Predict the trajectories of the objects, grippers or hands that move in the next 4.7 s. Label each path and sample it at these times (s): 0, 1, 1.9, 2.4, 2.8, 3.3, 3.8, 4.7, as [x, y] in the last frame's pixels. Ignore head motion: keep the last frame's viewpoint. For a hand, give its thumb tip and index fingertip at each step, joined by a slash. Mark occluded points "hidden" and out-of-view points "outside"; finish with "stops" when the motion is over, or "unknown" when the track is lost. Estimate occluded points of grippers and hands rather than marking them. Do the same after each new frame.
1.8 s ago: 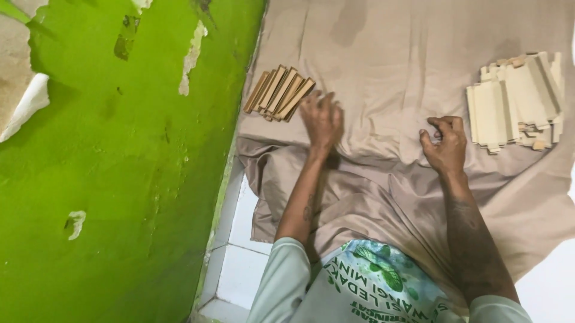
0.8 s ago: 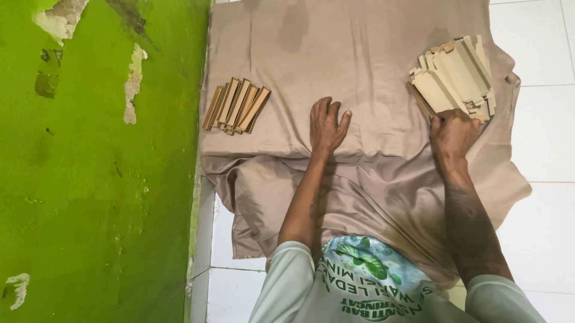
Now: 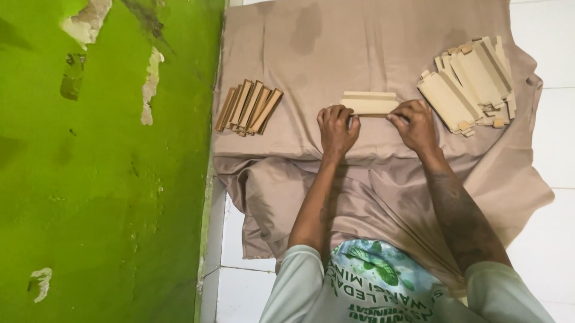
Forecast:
left hand: [356, 119]/[353, 114] [348, 115]/[344, 99] [366, 125]/[371, 118] [351, 121]/[352, 120] [344, 124]/[344, 119] [356, 125]/[354, 106] [352, 116]/[356, 111] [353, 117]/[343, 116]
right hand: [389, 117]/[391, 113] [389, 115]/[405, 96] [382, 122]/[372, 118] [390, 123]/[385, 116] [388, 120]/[393, 116] [381, 123]/[388, 113] [379, 124]/[388, 115] [384, 116]/[398, 117]

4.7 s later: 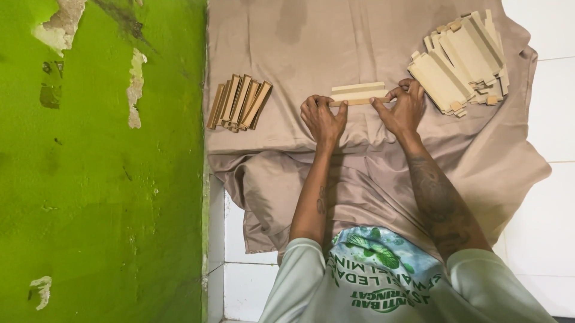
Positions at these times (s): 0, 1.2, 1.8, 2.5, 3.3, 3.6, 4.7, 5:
left hand: [343, 106]/[332, 105] [329, 105]/[327, 95] [362, 109]/[334, 109] [349, 110]/[354, 101] [347, 108]/[337, 109] [347, 110]/[333, 105] [347, 108]/[345, 102] [358, 115]/[359, 105]
right hand: [374, 102]/[389, 102] [380, 100]/[392, 83] [373, 105]/[378, 104] [378, 106]/[374, 97] [378, 105]/[385, 101] [372, 104]/[396, 89] [383, 103]/[380, 94] [376, 111]/[367, 103]

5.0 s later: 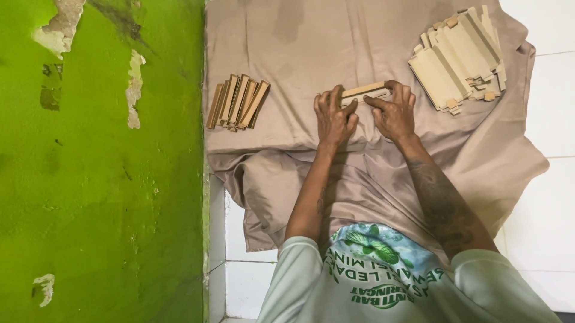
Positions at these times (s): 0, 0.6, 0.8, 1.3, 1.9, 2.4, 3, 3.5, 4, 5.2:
cream and brown cardboard box blank: [362, 93] [358, 95] [357, 97] [362, 96] [361, 97] [363, 97] [363, 96] [363, 96] [362, 100] [360, 109]
left hand: [356, 113]/[357, 103] [341, 108]/[337, 104] [335, 104]/[334, 104] [342, 106]/[341, 102] [348, 103]/[339, 106] [349, 105]/[331, 100] [343, 105]/[334, 97] [342, 106]/[333, 99] [342, 108]/[337, 104] [342, 110]/[341, 106]
right hand: [374, 109]/[365, 101] [380, 104]/[384, 90] [380, 98]/[385, 96] [382, 98]/[388, 96] [380, 96]/[384, 94] [371, 100]/[400, 89] [378, 100]/[397, 83] [387, 99]/[394, 94] [376, 104]/[383, 104] [375, 107]/[376, 102]

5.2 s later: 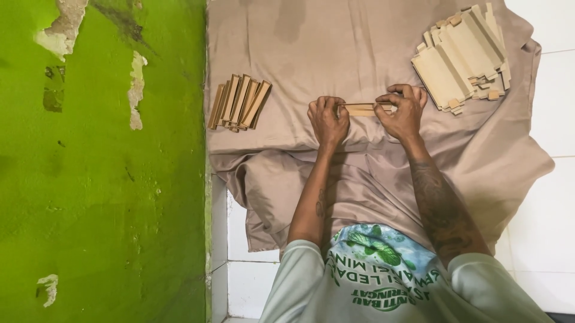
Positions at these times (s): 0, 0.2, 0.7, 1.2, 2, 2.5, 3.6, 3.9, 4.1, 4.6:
cream and brown cardboard box blank: [361, 109] [361, 105] [363, 105] [360, 102] [363, 99] [363, 100] [360, 93] [361, 98] [361, 97] [365, 99]
left hand: [343, 110]/[342, 106] [338, 108]/[339, 106] [343, 109]/[339, 105] [350, 108]/[345, 107] [348, 108]/[344, 103] [338, 110]/[344, 98] [369, 117]/[348, 94] [354, 119]/[353, 97] [350, 116]/[353, 99] [346, 116]/[357, 113]
right hand: [377, 107]/[378, 101] [383, 104]/[377, 98] [385, 103]/[387, 101] [371, 107]/[376, 103] [375, 108]/[366, 105] [374, 107]/[375, 105] [374, 120]/[366, 108] [374, 110]/[365, 97] [370, 109]/[370, 102] [372, 108]/[370, 101]

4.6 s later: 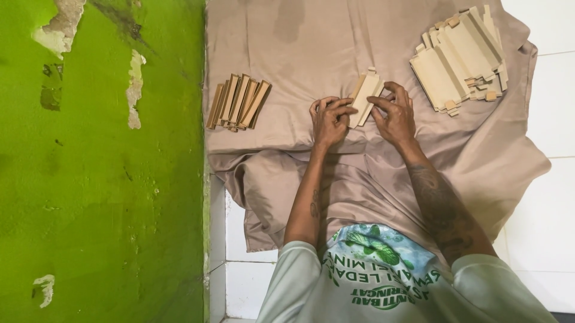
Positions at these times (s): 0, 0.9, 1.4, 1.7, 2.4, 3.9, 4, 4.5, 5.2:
left hand: [345, 116]/[356, 113] [351, 114]/[351, 106] [352, 110]/[347, 101] [350, 112]/[350, 106] [361, 118]/[357, 110] [347, 106]/[345, 101] [347, 105]/[344, 101] [345, 105]/[341, 107] [342, 108]/[337, 105]
right hand: [372, 108]/[369, 101] [378, 107]/[373, 105] [369, 117]/[362, 112] [373, 110]/[366, 108] [369, 112]/[363, 109] [372, 109]/[377, 100] [374, 105]/[377, 100] [379, 100]/[383, 100] [380, 101]/[385, 92]

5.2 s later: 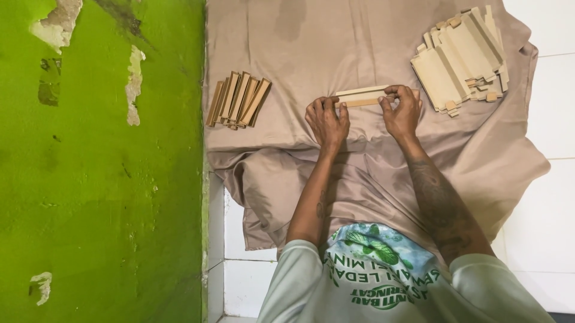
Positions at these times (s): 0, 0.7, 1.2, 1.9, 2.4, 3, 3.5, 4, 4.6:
cream and brown cardboard box blank: [363, 96] [363, 95] [362, 98] [360, 103] [361, 106] [362, 109] [361, 109] [360, 109] [362, 96]
left hand: [343, 107]/[337, 104] [342, 105]/[338, 99] [343, 113]/[344, 109] [348, 106]/[337, 100] [344, 104]/[339, 104] [344, 111]/[348, 106] [354, 117]/[352, 104] [350, 112]/[347, 103] [349, 108]/[347, 107]
right hand: [381, 101]/[386, 92] [387, 97]/[391, 85] [382, 103]/[382, 104] [377, 100]/[380, 99] [376, 102]/[379, 98] [383, 106]/[377, 104] [377, 109]/[373, 109] [379, 108]/[377, 105] [361, 116]/[358, 103]

